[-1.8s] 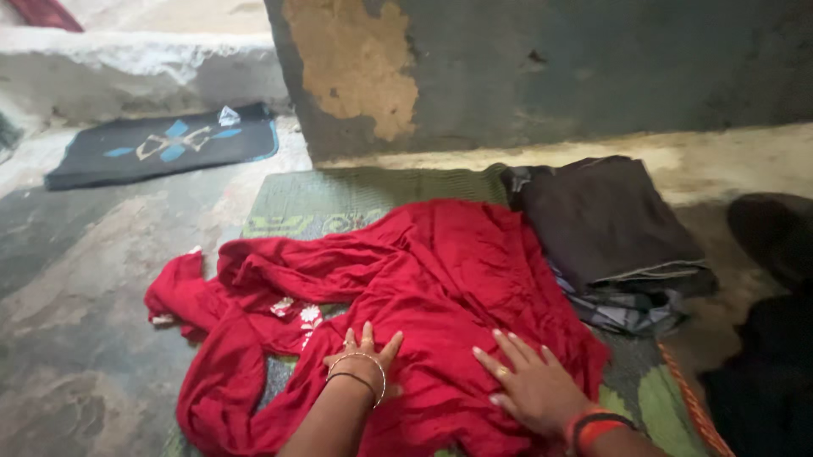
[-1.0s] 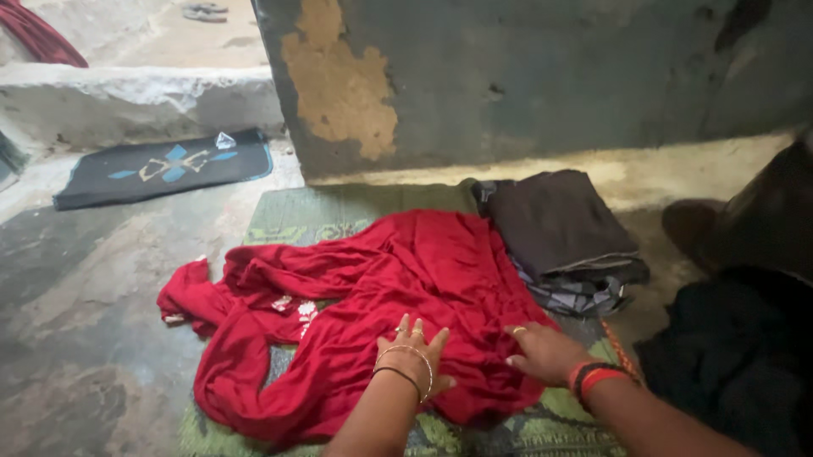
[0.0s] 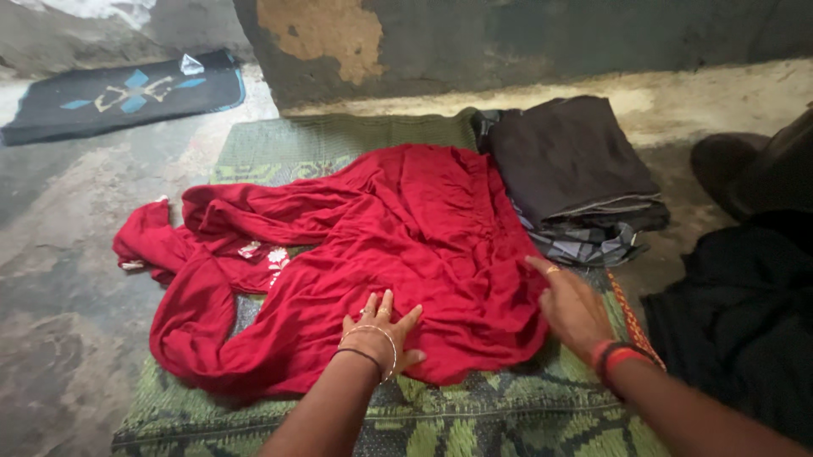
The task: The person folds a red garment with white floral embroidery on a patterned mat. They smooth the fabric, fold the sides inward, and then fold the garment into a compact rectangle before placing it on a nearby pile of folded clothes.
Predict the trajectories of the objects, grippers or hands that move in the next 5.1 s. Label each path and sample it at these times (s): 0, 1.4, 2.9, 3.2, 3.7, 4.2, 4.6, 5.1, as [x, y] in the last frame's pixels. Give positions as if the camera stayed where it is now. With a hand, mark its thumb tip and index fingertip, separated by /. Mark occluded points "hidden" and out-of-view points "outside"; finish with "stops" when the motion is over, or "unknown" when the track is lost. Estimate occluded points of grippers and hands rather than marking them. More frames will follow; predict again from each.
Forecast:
red trousers with white floral embroidery: [358, 254] [370, 245] [343, 256] [321, 273] [294, 298] [289, 310] [282, 292] [297, 298]
left hand: [423, 359]/[420, 303] [215, 293]/[178, 292] outside [7, 388]/outside outside/[32, 419] outside outside outside
right hand: [544, 292]/[532, 258] [300, 365]/[304, 304] [232, 361]/[233, 328] [207, 370]/[198, 351] outside [164, 369]/[153, 348] [136, 331]/[137, 303] [179, 391]/[164, 362]

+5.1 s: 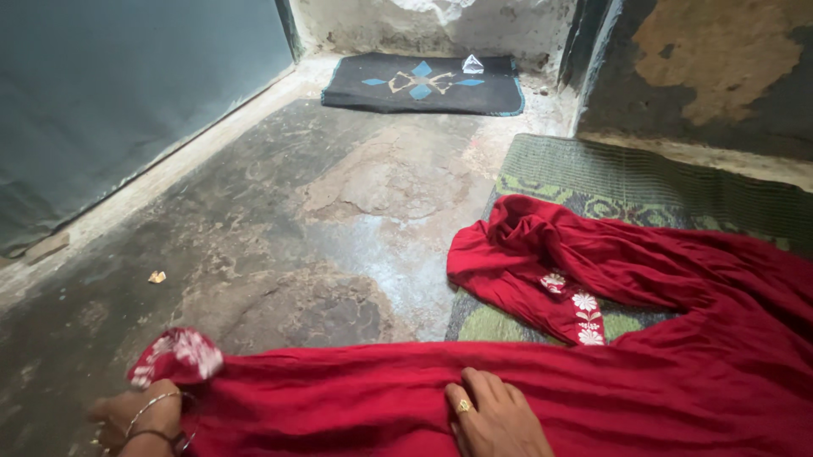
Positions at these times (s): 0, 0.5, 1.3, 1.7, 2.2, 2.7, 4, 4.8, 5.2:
red trousers with white floral embroidery: [610, 374] [596, 376] [573, 367] [567, 367] [555, 348] [548, 335] [587, 311] [612, 321] [605, 326]
left hand: [160, 385]/[107, 398] [142, 335]/[145, 329] [326, 341]/[289, 291] [426, 441]/[424, 397] [513, 329]/[496, 301] [472, 270]/[454, 268] [733, 377]/[704, 296] [806, 364]/[737, 298] outside
right hand: [456, 422]/[451, 383] [441, 325]/[448, 324] [418, 422]/[422, 343] outside/[571, 450] [607, 416]/[618, 365] [629, 382]/[636, 367] outside outside outside

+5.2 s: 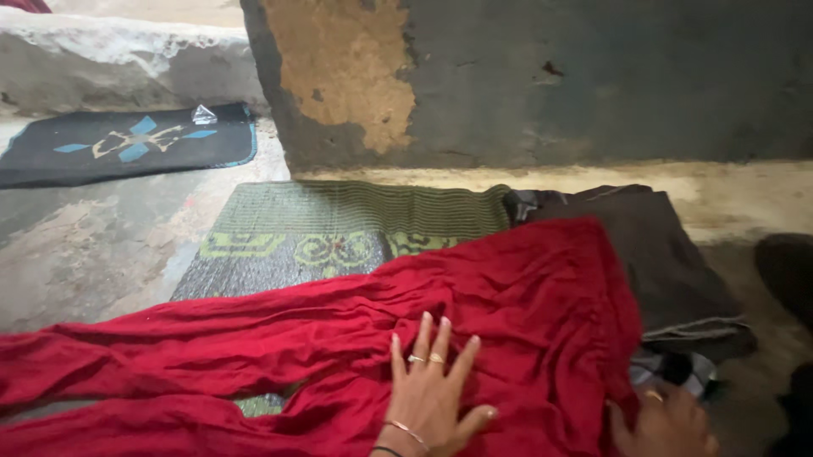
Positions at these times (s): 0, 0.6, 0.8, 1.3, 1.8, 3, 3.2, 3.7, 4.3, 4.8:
red trousers with white floral embroidery: [311, 362] [311, 356] [310, 331] [252, 353] [227, 365] [117, 363] [133, 365] [93, 359] [86, 360] [105, 365]
left hand: [494, 409]/[473, 331] [443, 428]/[453, 376] [345, 395]/[327, 336] [67, 344]/[48, 323] outside outside outside outside outside outside
right hand: [619, 414]/[650, 395] [564, 386]/[582, 328] [405, 385]/[401, 320] [331, 343]/[332, 294] [313, 328]/[327, 290] [105, 391]/[112, 327] [117, 391]/[123, 327] [123, 392]/[131, 330] [101, 383]/[116, 334] [122, 375]/[124, 350]

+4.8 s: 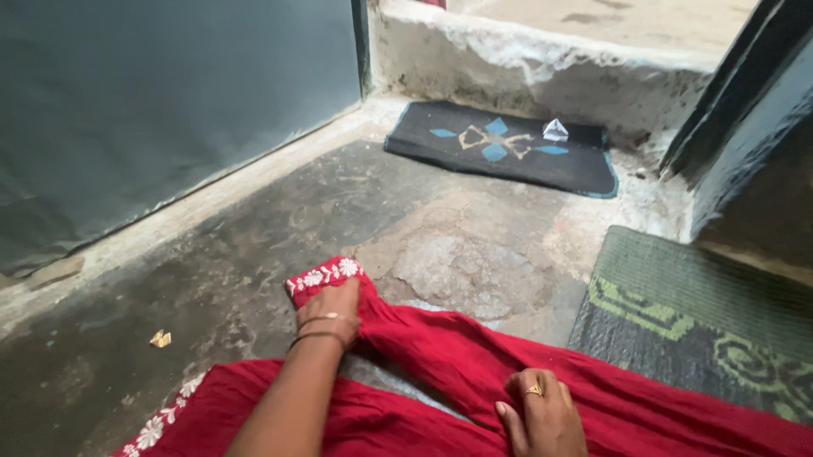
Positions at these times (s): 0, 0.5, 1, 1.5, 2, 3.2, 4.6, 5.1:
red trousers with white floral embroidery: [489, 387] [503, 376] [553, 358] outside outside outside outside outside
left hand: [348, 309]/[349, 291] [444, 372]/[459, 341] [329, 257]/[335, 258] [220, 348]/[235, 341] [217, 380]/[166, 382] [304, 444]/[290, 388] outside outside
right hand: [499, 405]/[510, 382] [514, 357]/[519, 350] [630, 403]/[615, 368] outside outside outside outside outside

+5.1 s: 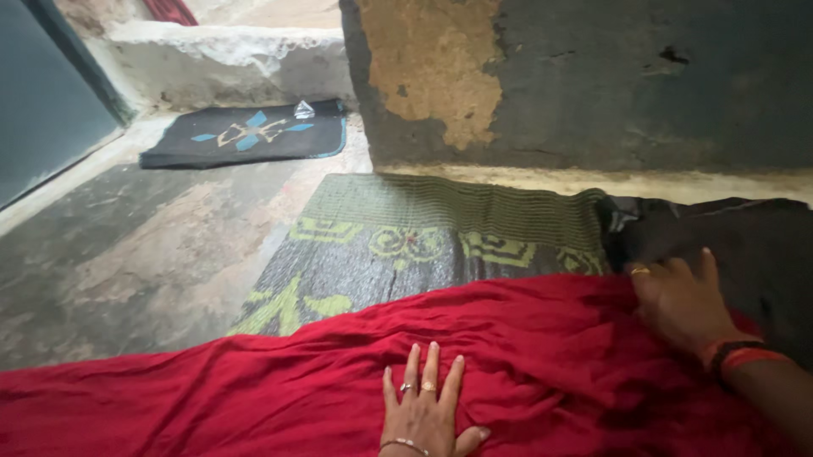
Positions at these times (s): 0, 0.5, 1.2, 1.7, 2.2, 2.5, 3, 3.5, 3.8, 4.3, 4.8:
red trousers with white floral embroidery: [394, 374] [357, 415] outside [292, 455] [287, 437] [295, 443] [301, 448] [284, 423] [242, 417] [207, 418] [169, 426]
left hand: [487, 434]/[456, 355] [417, 352]/[427, 300] outside outside [306, 422]/[299, 425] [322, 438]/[306, 424] [293, 420]/[293, 413] [272, 376]/[265, 377] [216, 396]/[217, 395] [179, 415]/[182, 386] outside
right hand: [647, 307]/[635, 270] [807, 403]/[779, 362] outside outside/[540, 440] [374, 456]/[370, 423] [377, 444]/[395, 418] [407, 365]/[420, 364] [377, 351]/[384, 339] [231, 419]/[230, 389] [204, 422]/[221, 380] [203, 389]/[251, 379]

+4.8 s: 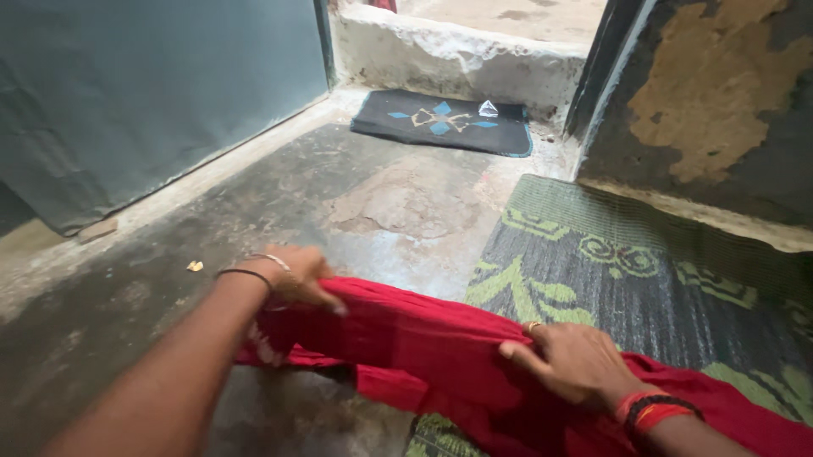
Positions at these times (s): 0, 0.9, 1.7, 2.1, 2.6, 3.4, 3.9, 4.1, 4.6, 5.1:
red trousers with white floral embroidery: [483, 368] [443, 353] [454, 353] [436, 346] [498, 375] [628, 444] [615, 453] [619, 451] [588, 448] [595, 451]
left hand: [338, 313]/[315, 296] [259, 309]/[229, 291] [205, 332]/[210, 309] [383, 321]/[382, 280] [595, 430]/[611, 363] outside/[762, 448] outside/[762, 450] outside/[794, 445] outside outside
right hand: [512, 347]/[537, 350] [412, 359]/[416, 322] [378, 404]/[380, 349] [436, 341]/[449, 295] [681, 436]/[711, 377] outside outside outside outside outside

